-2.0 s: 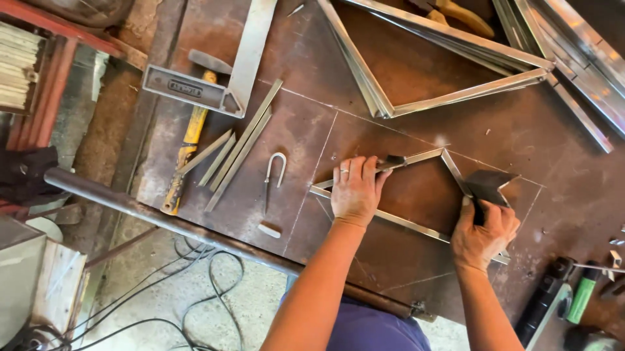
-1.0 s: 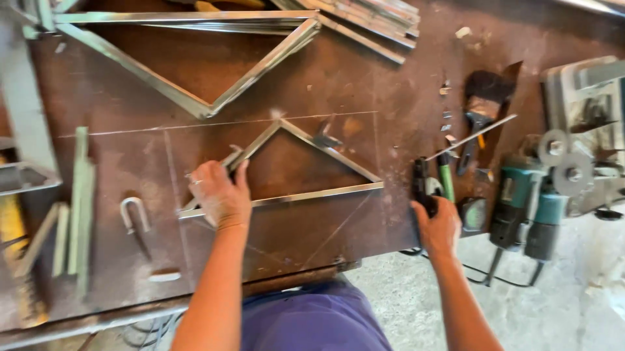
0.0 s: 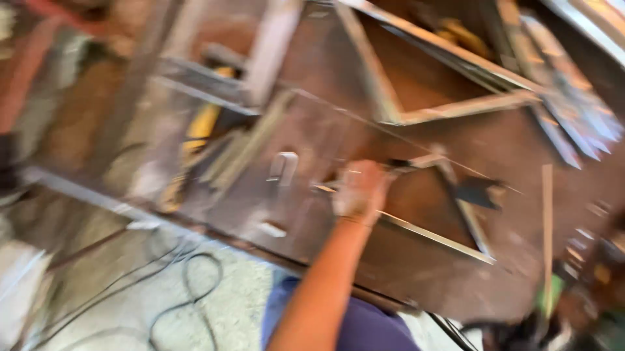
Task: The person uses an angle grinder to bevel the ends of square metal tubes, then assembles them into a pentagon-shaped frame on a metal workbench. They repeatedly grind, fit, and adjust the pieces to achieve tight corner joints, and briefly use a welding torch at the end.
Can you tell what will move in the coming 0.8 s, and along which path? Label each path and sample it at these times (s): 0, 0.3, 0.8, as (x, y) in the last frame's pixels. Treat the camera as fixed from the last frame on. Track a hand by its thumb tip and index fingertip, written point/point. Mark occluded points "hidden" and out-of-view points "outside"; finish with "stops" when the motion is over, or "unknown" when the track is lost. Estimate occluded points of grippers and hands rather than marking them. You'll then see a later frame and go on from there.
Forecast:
black welding electrode holder with rod: (535, 334) (535, 273) (541, 288)
left hand: (385, 173)/(375, 174) (376, 173)/(357, 164) (357, 183)/(332, 189)
right hand: (509, 313)/(528, 305) (505, 287)/(543, 278) (428, 256)/(450, 240)

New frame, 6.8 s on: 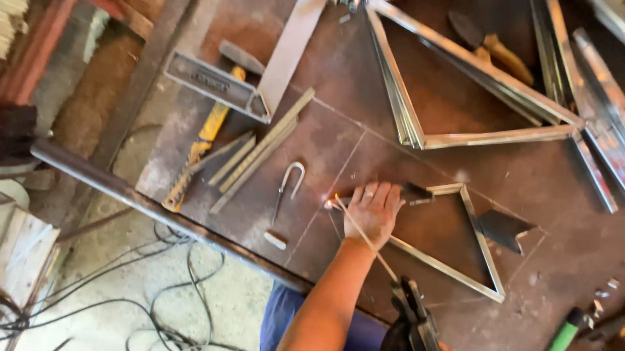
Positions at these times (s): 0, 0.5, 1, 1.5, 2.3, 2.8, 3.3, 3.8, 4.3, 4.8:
left hand: (404, 199)/(397, 186) (404, 198)/(395, 186) (412, 227)/(405, 198) (501, 326)/(518, 310) (485, 315)/(503, 303) (488, 315)/(506, 304) (490, 318)/(501, 305) stops

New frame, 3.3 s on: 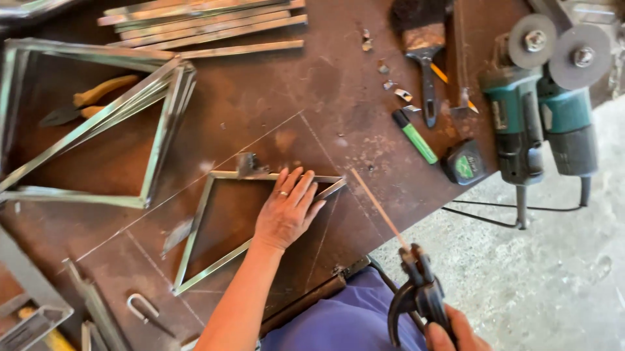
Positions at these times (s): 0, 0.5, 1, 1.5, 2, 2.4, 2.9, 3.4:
black welding electrode holder with rod: (426, 291) (416, 307) (416, 312) (415, 313) (415, 309) (416, 309) (414, 306) (423, 306)
right hand: (436, 330)/(437, 309) (428, 345)/(431, 320) (429, 347)/(423, 328) (428, 348)/(423, 330) (429, 344)/(423, 325) (428, 345)/(424, 324) (429, 334)/(418, 326) (430, 344)/(431, 321)

